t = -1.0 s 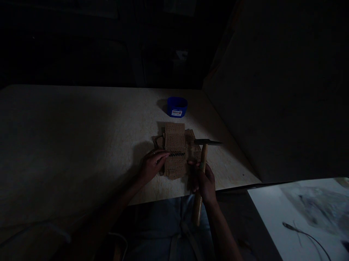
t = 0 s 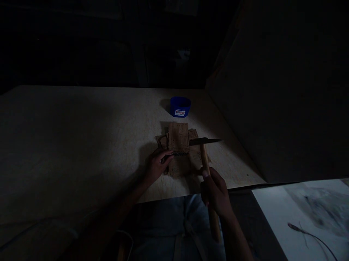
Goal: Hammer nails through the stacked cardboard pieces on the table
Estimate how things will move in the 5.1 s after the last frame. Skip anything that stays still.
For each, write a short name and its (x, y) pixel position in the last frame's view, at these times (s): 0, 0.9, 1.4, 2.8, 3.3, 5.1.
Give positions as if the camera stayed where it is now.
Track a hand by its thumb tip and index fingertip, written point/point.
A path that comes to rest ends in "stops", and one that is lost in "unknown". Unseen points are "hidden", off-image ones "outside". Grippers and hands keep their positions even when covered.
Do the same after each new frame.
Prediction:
wooden-handled hammer: (207, 170) (189, 175) (192, 176) (198, 167) (198, 167) (238, 175)
stack of brown cardboard pieces: (179, 149) (179, 149) (179, 149) (179, 149) (179, 149) (198, 147)
left hand: (173, 156)/(174, 153) (170, 157)/(171, 152) (170, 157)/(170, 152) (176, 156)/(178, 152) (177, 156)/(178, 154) (183, 147)/(181, 142)
right hand: (203, 171)/(197, 175) (186, 179)/(184, 187) (189, 181)/(186, 188) (196, 163)/(192, 168) (195, 163)/(192, 167) (242, 176)/(228, 172)

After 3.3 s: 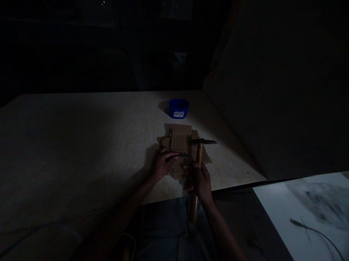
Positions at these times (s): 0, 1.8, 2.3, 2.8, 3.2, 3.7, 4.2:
wooden-handled hammer: (198, 167) (238, 173) (246, 177) (209, 173) (193, 156) (191, 153) (195, 157)
stack of brown cardboard pieces: (182, 151) (197, 147) (218, 142) stops
left hand: (178, 156)/(179, 155) (183, 147)/(180, 143) (205, 140)/(204, 138) (176, 146)/(177, 143) (171, 151)/(172, 148) (176, 152)/(177, 150) (177, 154)/(177, 153)
right hand: (196, 163)/(193, 167) (242, 174)/(228, 170) (248, 184)/(234, 172) (211, 180)/(205, 174) (192, 155)/(190, 154) (192, 155)/(191, 152) (198, 165)/(198, 158)

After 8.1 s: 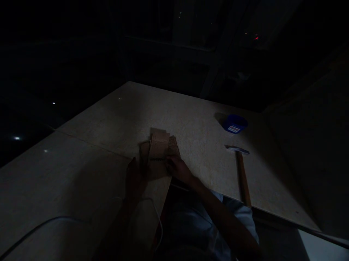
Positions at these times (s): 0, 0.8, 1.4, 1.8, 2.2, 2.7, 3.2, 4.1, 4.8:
small dark nail: hidden hidden hidden hidden hidden hidden hidden (167, 129) (148, 130)
right hand: (167, 165)/(164, 159) (160, 161)/(156, 162) (162, 159)/(155, 154) (163, 160)/(155, 158) (162, 160)/(156, 157) (161, 159)/(157, 157) (165, 162)/(160, 161) (171, 128)/(171, 129) (160, 159)/(156, 159)

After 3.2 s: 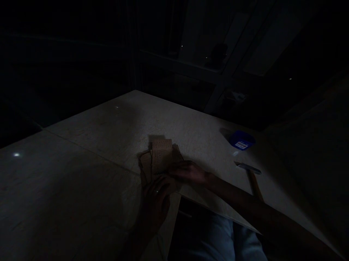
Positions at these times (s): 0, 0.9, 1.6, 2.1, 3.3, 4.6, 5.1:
small dark nail: hidden (178, 139) (164, 137) stops
small dark nail: hidden hidden hidden hidden hidden (168, 169) (178, 144)
right hand: (174, 176)/(168, 175) (180, 139)/(178, 139) (167, 173)/(162, 173) (171, 176)/(162, 178) (173, 175)/(166, 174) (174, 168)/(166, 170) (180, 138)/(178, 141)

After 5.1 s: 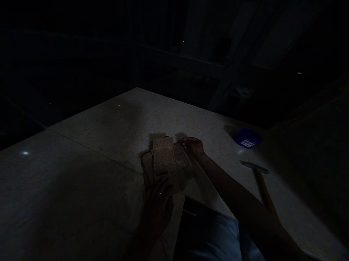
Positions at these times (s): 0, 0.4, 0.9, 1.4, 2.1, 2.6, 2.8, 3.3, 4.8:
small dark nail: (181, 143) (176, 141) (168, 138) (168, 138) (168, 138) hidden hidden hidden hidden
small dark nail: hidden hidden hidden hidden (161, 174) (171, 146) (170, 140) (169, 141) hidden

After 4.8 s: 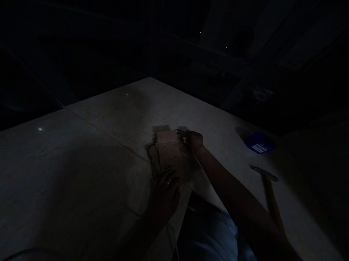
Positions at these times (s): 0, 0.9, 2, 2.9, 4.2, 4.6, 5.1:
right hand: (186, 131)/(185, 133) (168, 170)/(163, 171) (177, 148)/(178, 146) (183, 140)/(182, 140) (184, 131)/(187, 132) (180, 132)/(183, 132) (177, 156)/(180, 151)

